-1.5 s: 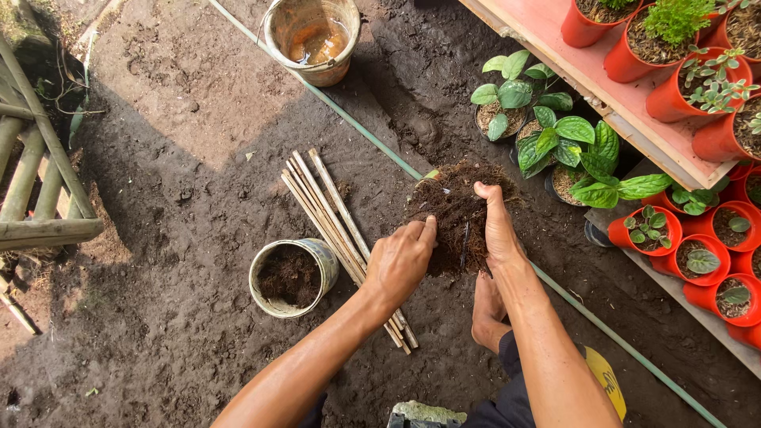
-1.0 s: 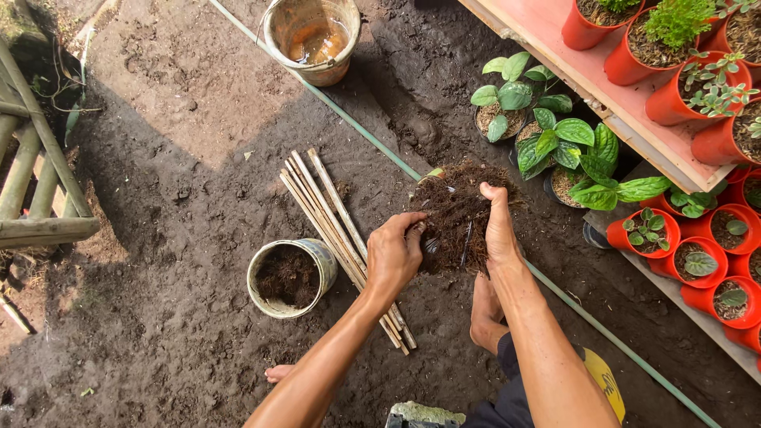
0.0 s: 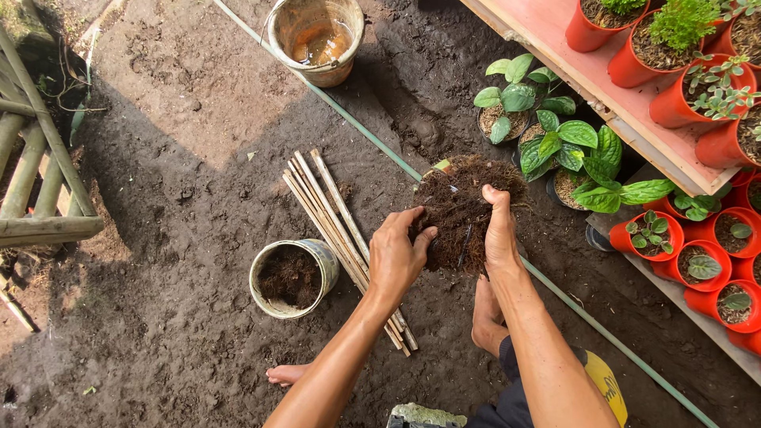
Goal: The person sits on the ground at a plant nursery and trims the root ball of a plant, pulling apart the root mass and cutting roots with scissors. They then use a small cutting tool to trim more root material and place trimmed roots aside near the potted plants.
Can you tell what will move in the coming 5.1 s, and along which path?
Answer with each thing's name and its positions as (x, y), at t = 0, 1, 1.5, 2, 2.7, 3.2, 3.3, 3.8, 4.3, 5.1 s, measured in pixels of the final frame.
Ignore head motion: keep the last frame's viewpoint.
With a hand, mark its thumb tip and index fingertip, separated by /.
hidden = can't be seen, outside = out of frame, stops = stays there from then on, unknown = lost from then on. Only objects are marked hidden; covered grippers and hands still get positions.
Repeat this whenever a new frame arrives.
plant with brown root ball: (464, 212) (469, 209) (454, 218) (454, 221) (444, 224) (445, 218) (443, 218) (444, 240) (451, 227) (452, 221)
small dark metal cutting tool: (467, 238) (487, 232) hidden hidden (462, 250) (451, 244) (449, 244) hidden hidden (455, 271)
left hand: (432, 229)/(420, 209) (311, 248)/(310, 244) (336, 251)/(328, 236) (422, 240)/(412, 221) (441, 262)/(448, 238) (443, 270)/(442, 229) (448, 275)/(447, 232) (417, 224)/(414, 225) (442, 245)/(425, 235) (440, 248)/(434, 242)
right hand: (487, 190)/(490, 186) (509, 189)/(502, 184) (491, 197)/(493, 189) (485, 201)/(487, 189) (470, 198)/(452, 201) (471, 188)/(447, 200) (470, 191)/(448, 205) (450, 203)/(458, 207) (458, 196)/(462, 200) (454, 201)/(449, 205)

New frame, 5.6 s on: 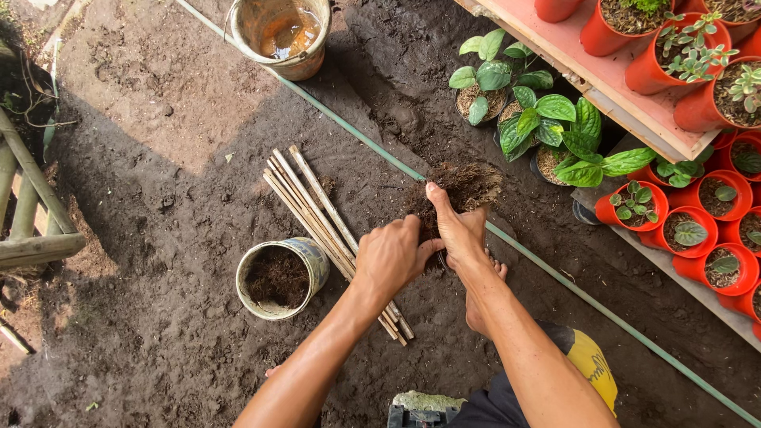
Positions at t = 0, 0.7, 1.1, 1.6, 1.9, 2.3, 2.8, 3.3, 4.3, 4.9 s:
plant with brown root ball: (442, 208) (430, 210) (426, 212) (429, 212) (424, 217) (424, 215) (422, 230) (422, 228) (422, 237) (425, 228)
left hand: (439, 240)/(410, 241) (433, 236)/(412, 251) (422, 225)/(416, 243) (432, 242)/(411, 249) (416, 238)/(407, 261) (425, 240)/(405, 254) (423, 246)/(409, 260) (414, 239)/(407, 260) (397, 239)/(377, 263) (389, 234)/(379, 256)
right hand: (428, 185)/(440, 202) (438, 192)/(433, 193) (430, 190)/(435, 191) (433, 193)/(439, 190) (427, 198)/(432, 215) (431, 193)/(426, 211) (428, 205)/(415, 217) (422, 206)/(419, 222) (405, 221)/(416, 224) (404, 216)/(414, 206)

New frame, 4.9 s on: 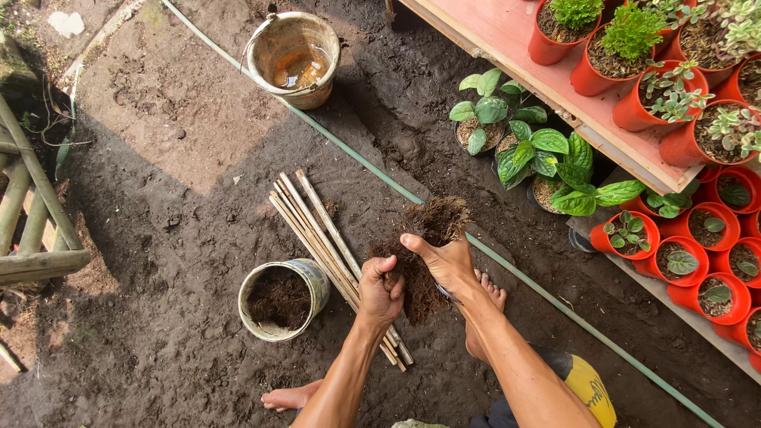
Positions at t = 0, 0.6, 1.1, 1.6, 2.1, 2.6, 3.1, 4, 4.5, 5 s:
plant with brown root ball: (426, 252) (445, 242) (436, 252) (428, 261) (439, 256) (441, 258) (441, 261) (447, 262) (425, 251) (414, 249)
small dark metal cutting tool: (444, 291) (474, 279) (463, 291) (462, 304) (473, 292) (468, 302) (469, 298) (466, 294) hidden hidden
left hand: (390, 257)/(380, 279) (343, 262)/(353, 276) (334, 294)/(321, 277) (405, 265)/(407, 262) (430, 311)/(423, 287) (431, 304)/(438, 291) (421, 271)/(421, 260) (425, 296)/(422, 279) (397, 262)/(393, 255) (366, 246)/(365, 247)
right hand: (405, 240)/(415, 230) (451, 213)/(462, 247) (444, 225)/(467, 260) (431, 237)/(453, 269) (448, 222)/(470, 248) (440, 233)/(453, 268) (452, 231)/(467, 255) (457, 232)/(477, 268) (449, 241)/(462, 251) (434, 272)/(474, 240)

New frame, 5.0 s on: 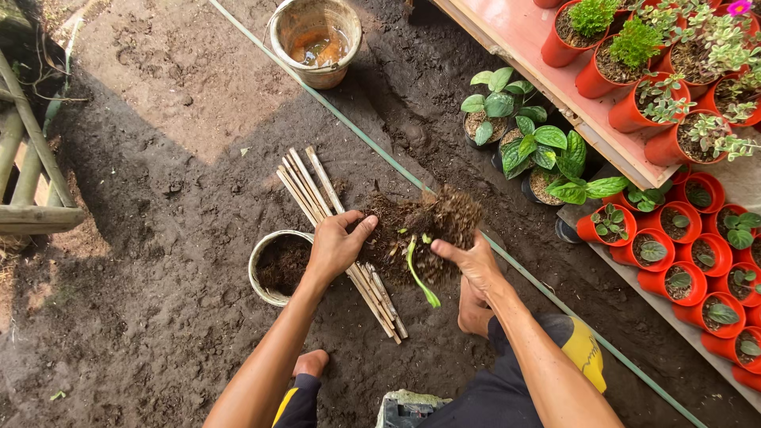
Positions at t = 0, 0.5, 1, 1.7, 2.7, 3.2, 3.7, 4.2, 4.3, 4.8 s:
plant with brown root ball: (419, 228) (421, 233) (421, 225) (424, 235) (420, 215) (433, 221) (430, 222) (429, 227) (431, 222) (436, 218)
left hand: (377, 221)/(373, 223) (379, 222)/(369, 192) (391, 224)/(375, 202) (386, 221)/(391, 212) (384, 205)/(374, 187) (397, 211)/(380, 217) (389, 227)/(382, 222) (422, 272)/(421, 246) (425, 272)/(424, 244) (429, 257)/(426, 243)
right hand: (438, 249)/(470, 227) (432, 250)/(452, 223) (425, 243)/(451, 218) (425, 240)/(437, 264) (432, 237)/(454, 209) (448, 241)/(452, 228) (444, 239)/(448, 208) (445, 211)/(422, 234) (443, 218)/(429, 235) (426, 229)/(429, 240)

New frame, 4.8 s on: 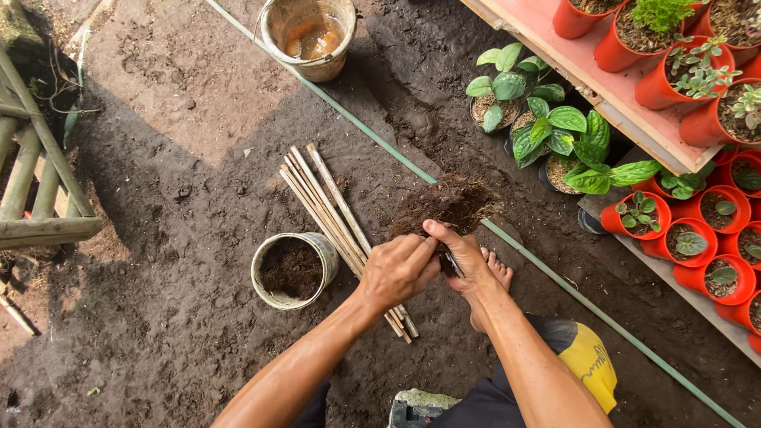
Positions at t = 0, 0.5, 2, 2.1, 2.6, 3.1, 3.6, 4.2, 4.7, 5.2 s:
small dark metal cutting tool: (453, 264) (455, 258) (461, 259) (460, 260) (484, 248) (481, 247) (481, 250) (486, 245) (491, 246) (497, 246)
left hand: (435, 256)/(431, 242) (436, 241)/(421, 234) (431, 257)/(409, 249) (428, 259)/(404, 252) (430, 269)/(398, 238) (417, 273)/(420, 243) (412, 266)/(417, 253) (427, 276)/(416, 256) (422, 257)/(421, 250) (420, 251)/(407, 249)
right hand: (432, 226)/(437, 237) (440, 215)/(434, 225) (434, 225)/(428, 233) (437, 227)/(427, 230) (464, 205)/(449, 209) (460, 207)/(446, 210) (455, 214)/(446, 212) (456, 209)/(445, 213) (467, 205)/(449, 210) (477, 202)/(453, 201)

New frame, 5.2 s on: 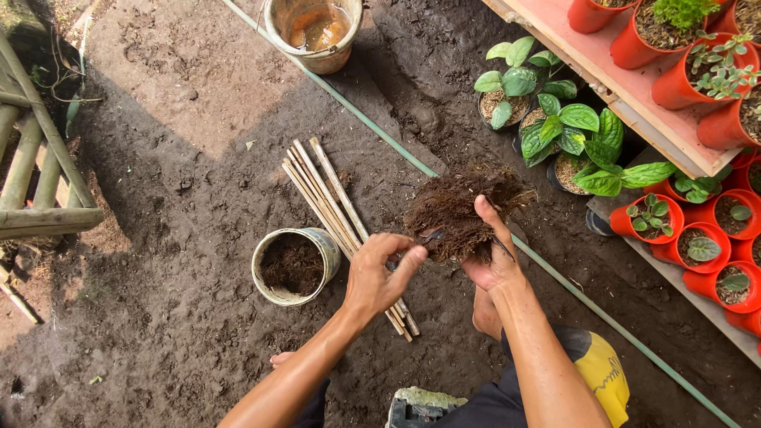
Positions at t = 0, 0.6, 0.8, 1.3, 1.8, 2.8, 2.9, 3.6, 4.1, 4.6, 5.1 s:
plant with brown root ball: (459, 214) (454, 216) (456, 214) (446, 226) (434, 241) (448, 227) (443, 223) (434, 208) (433, 207) (434, 210) (441, 209)
small dark metal cutting tool: (502, 247) (482, 261) (486, 257) (485, 256) (481, 258) hidden hidden hidden hidden hidden hidden
left hand: (423, 251)/(410, 248) (424, 263)/(410, 253) (423, 260)/(410, 254) (401, 241)/(413, 234) (413, 234)/(402, 240) (431, 260)/(429, 254) (432, 253)/(428, 246) (445, 242)/(437, 234) (429, 236)/(429, 237) (437, 240)/(435, 239) (433, 234)/(440, 237)
right hand: (482, 202)/(458, 200) (455, 221)/(449, 207) (459, 220)/(455, 211) (451, 226)/(447, 221) (444, 234)/(434, 235) (468, 209)/(443, 223) (482, 214)/(439, 225) (457, 223)/(450, 239) (451, 218)/(445, 236) (453, 226)/(447, 245) (465, 223)/(458, 238)

